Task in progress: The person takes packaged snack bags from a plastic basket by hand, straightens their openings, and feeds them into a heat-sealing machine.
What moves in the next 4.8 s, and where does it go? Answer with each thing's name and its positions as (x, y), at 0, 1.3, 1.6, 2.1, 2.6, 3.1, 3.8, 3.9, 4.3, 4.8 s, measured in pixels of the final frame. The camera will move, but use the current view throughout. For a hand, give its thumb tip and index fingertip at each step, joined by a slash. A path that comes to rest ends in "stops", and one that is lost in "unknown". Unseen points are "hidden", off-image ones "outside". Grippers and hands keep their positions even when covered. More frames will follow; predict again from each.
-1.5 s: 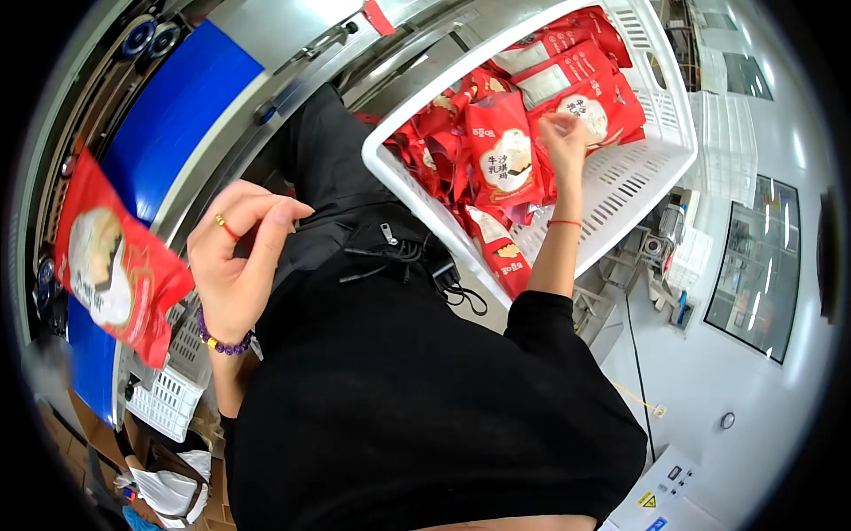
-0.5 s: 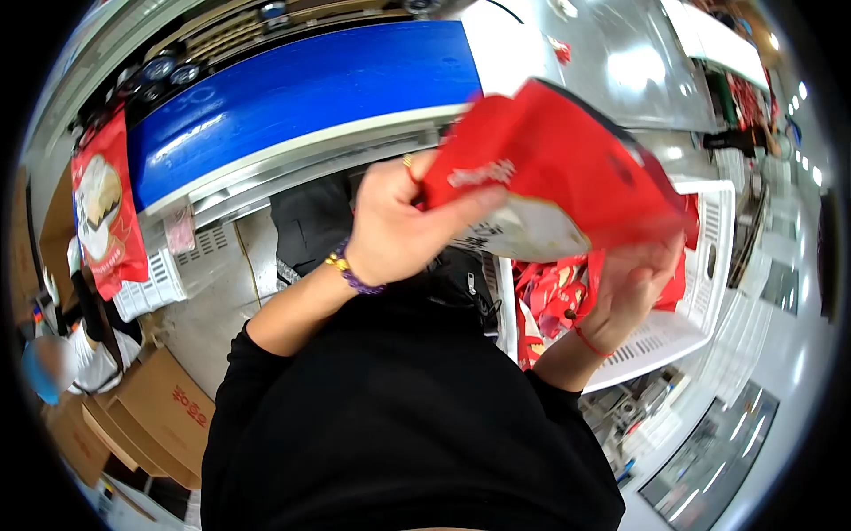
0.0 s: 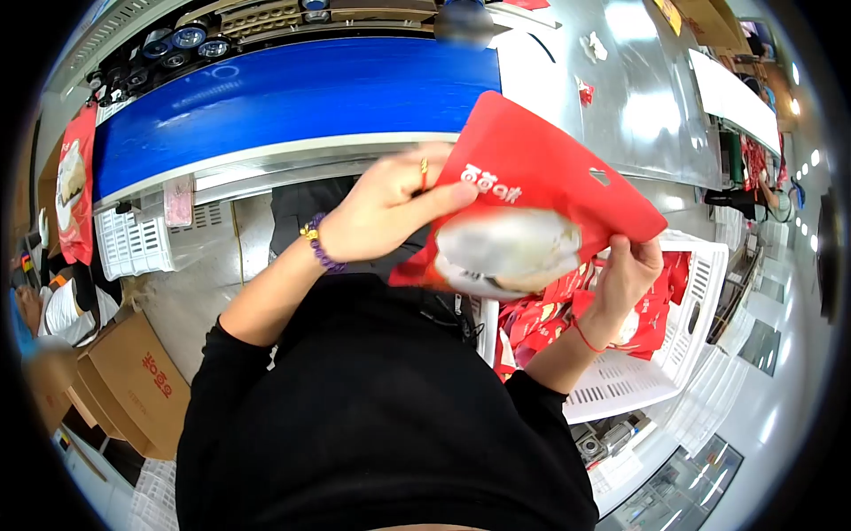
red snack bag: (521, 212) (228, 145) (228, 145) (228, 145) (228, 145) (228, 145) hidden hidden hidden hidden
red snack bag: (497, 383) (497, 383) (483, 395) (549, 377) (608, 236) (600, 170) (534, 122) (513, 120) (86, 170) (86, 170)
red snack bag: (636, 323) (636, 323) (636, 323) (636, 323) (636, 323) (636, 323) (636, 323) (636, 323) (636, 323) (614, 327)
left hand: (471, 157)/(463, 154) (316, 173)/(344, 174) (431, 271)/(441, 275) (516, 337)/(576, 292) (564, 234)/(570, 178) (546, 113)/(516, 122) (477, 35)/(468, 41) (449, 34)/(437, 41) (384, 220)/(395, 185) (439, 247)/(471, 227)
right hand: (620, 219)/(625, 211) (559, 230)/(553, 230) (491, 391)/(495, 388) (584, 342)/(577, 308) (573, 247)/(595, 215) (617, 173)/(609, 168) (586, 80)/(581, 84) (570, 73)/(566, 76) (546, 139)/(532, 131) (631, 338)/(628, 346)

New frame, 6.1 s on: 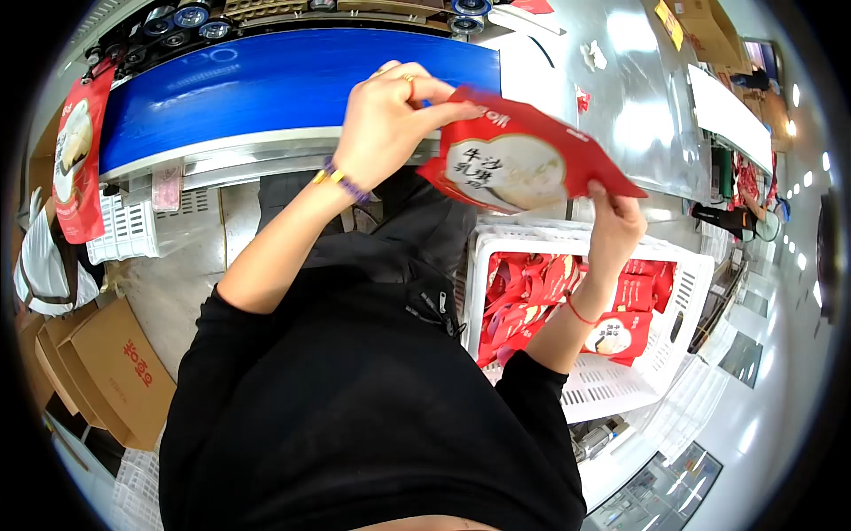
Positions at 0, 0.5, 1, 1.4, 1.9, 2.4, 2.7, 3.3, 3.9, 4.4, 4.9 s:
red snack bag: (525, 159) (535, 95) (419, 73) (73, 168) (73, 168) (73, 168) (73, 168) (73, 168) hidden hidden hidden
red snack bag: (614, 336) (614, 336) (614, 336) (614, 336) (614, 336) (614, 336) (614, 336) (614, 336) (604, 333) (633, 341) (526, 217)
left hand: (453, 104)/(454, 99) (466, 25)/(461, 33) (305, 29)/(313, 46) (399, 168)/(403, 195) (531, 229)/(521, 242) (527, 221)/(517, 233) (496, 212)/(486, 225) (453, 198)/(447, 218) (494, 207)/(486, 222) (521, 249)/(527, 241) (453, 248)/(467, 200)
right hand: (593, 180)/(599, 169) (581, 76)/(599, 82) (501, 30)/(527, 42) (546, 133)/(539, 129) (558, 284)/(564, 290) (549, 276)/(547, 283) (520, 277)/(549, 287) (543, 300)/(550, 301) (618, 320)/(616, 334) (634, 356)/(627, 361) (539, 265)/(567, 260)

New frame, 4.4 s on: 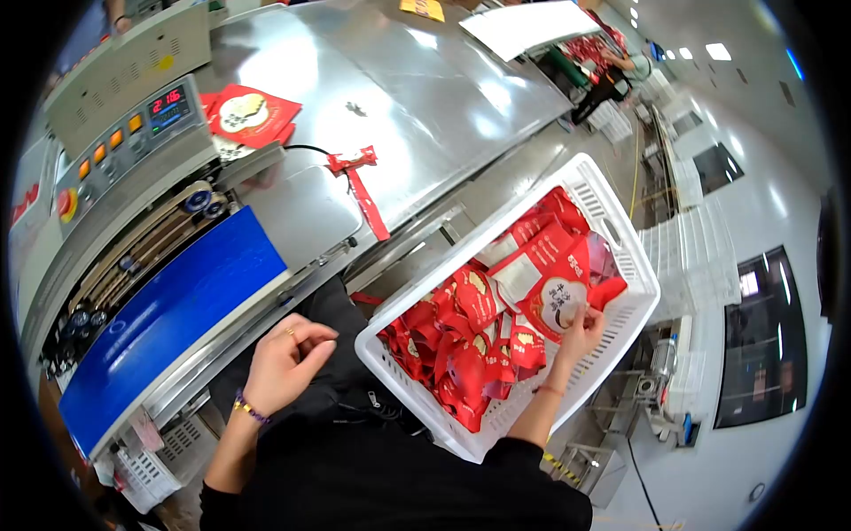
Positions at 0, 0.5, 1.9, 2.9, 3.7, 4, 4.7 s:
red snack bag: (565, 295) (220, 363) (233, 262) (126, 427) stops
red snack bag: hidden hidden hidden (491, 292) (477, 314) (450, 359) (208, 362)
left hand: (328, 346)/(331, 336) (252, 390)/(236, 358) (199, 229)/(208, 235) (237, 431)/(245, 444) (291, 372)/(296, 359) (379, 368)/(376, 303) (194, 353)/(194, 342)
right hand: (582, 302)/(581, 311) (301, 365)/(305, 351) (298, 173)/(312, 171) (522, 245)/(506, 263) (504, 321)/(506, 312) (502, 370)/(496, 341) (291, 302)/(289, 289)

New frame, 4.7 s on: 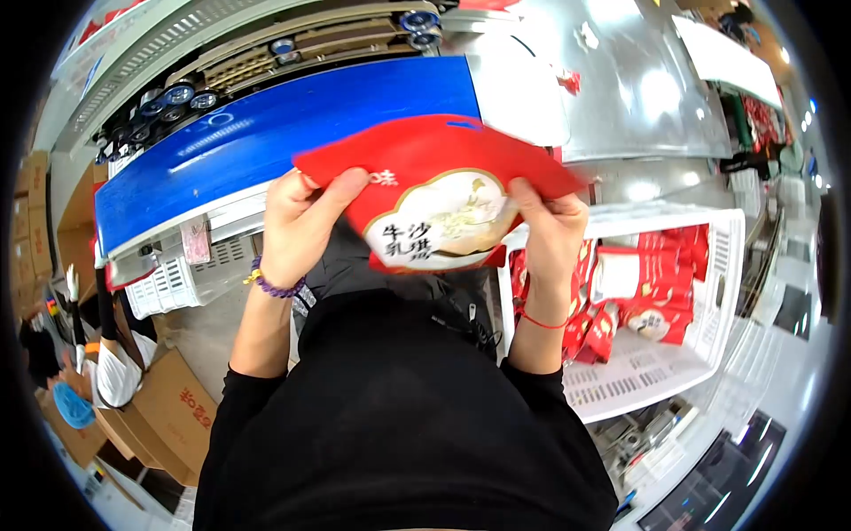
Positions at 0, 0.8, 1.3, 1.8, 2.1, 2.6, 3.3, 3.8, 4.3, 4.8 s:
red snack bag: (439, 199) (476, 81) (333, 144) (333, 144) (333, 144) (333, 144) (333, 144) hidden hidden hidden
red snack bag: (636, 275) (636, 275) (636, 275) (636, 275) (636, 275) (630, 277) (670, 285) (486, 136) (505, 100) (403, 109)
left hand: (360, 175)/(365, 162) (423, 43)/(426, 54) (309, 75)/(311, 84) (347, 153)/(363, 153) (454, 197)/(464, 202) (518, 223)/(520, 230) (554, 244)/(576, 197) (436, 100)/(417, 114) (443, 44)/(445, 55) (322, 58)/(324, 75)
right hand: (514, 179)/(516, 164) (546, 63)/(563, 67) (491, 58)/(509, 41) (559, 485)/(551, 509) (603, 420)/(599, 443) (652, 281)/(645, 295) (684, 309)/(696, 296) (558, 126)/(554, 128) (570, 67)/(585, 78) (480, 44)/(508, 61)

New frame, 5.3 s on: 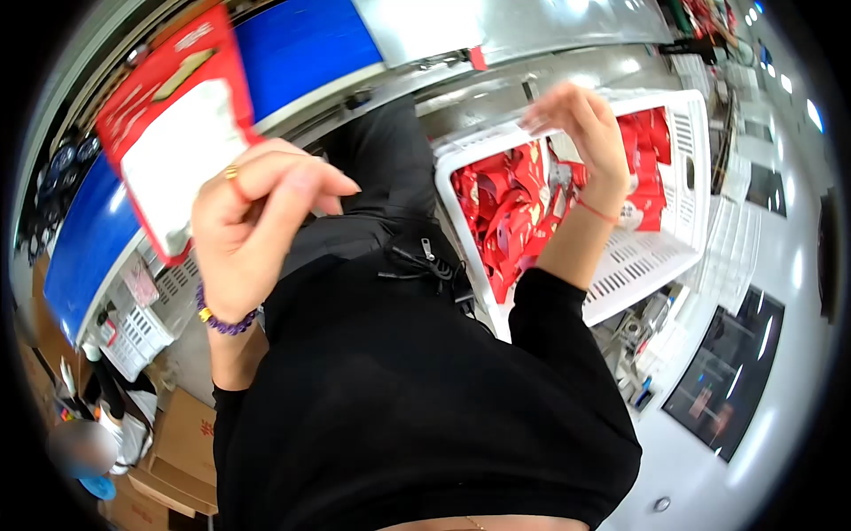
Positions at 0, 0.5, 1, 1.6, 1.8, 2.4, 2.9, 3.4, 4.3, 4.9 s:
red snack bag: hidden (530, 176) (521, 229) (452, 107) (446, 98) (403, 32) (349, 45) (212, 139) stops
red snack bag: hidden hidden hidden hidden hidden hidden hidden hidden (509, 176) (559, 164)
left hand: (324, 167)/(342, 182) (384, 128)/(410, 153) (446, 215)/(460, 133) (344, 110)/(357, 95) (349, 75)/(352, 63) outside (211, 37)/(213, 44) (241, 303)/(229, 300) (244, 222)/(249, 215) (249, 222)/(251, 211)
right hand: (579, 103)/(555, 114) (515, 162)/(526, 160) (521, 238)/(532, 216) (527, 131)/(511, 59) (499, 85)/(510, 47) outside outside (561, 76)/(552, 72) (499, 189)/(516, 158) (598, 176)/(600, 167)

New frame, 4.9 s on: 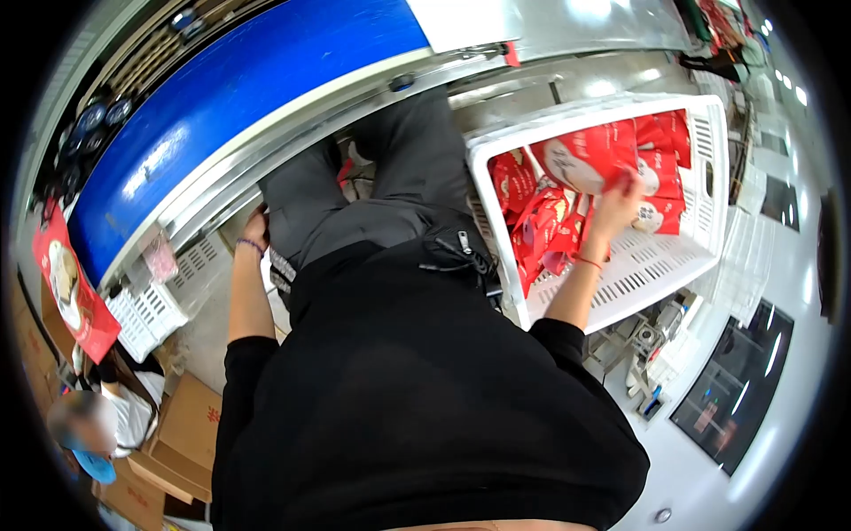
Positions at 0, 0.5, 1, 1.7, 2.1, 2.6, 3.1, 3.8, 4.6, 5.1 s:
red snack bag: (588, 159) (588, 163) (449, 29) (449, 19) (458, 17) (366, 34) (276, 79) stops
red snack bag: hidden hidden hidden hidden hidden hidden hidden (569, 160) (560, 190) (547, 130)
left hand: (270, 207)/(273, 196) (258, 232)/(243, 203) (410, 32)/(385, 13) (376, 6)/(375, 2) outside outside/(264, 5) (442, 202)/(450, 195) (455, 167)/(474, 148) (417, 183)/(421, 172) (439, 159)/(440, 134)
right hand: (624, 174)/(627, 164) (693, 140)/(700, 114) (496, 57)/outside (524, 14)/(517, 5) outside outside (582, 143)/(568, 159) (573, 165)/(561, 133) (563, 192)/(555, 180) (611, 125)/(610, 95)

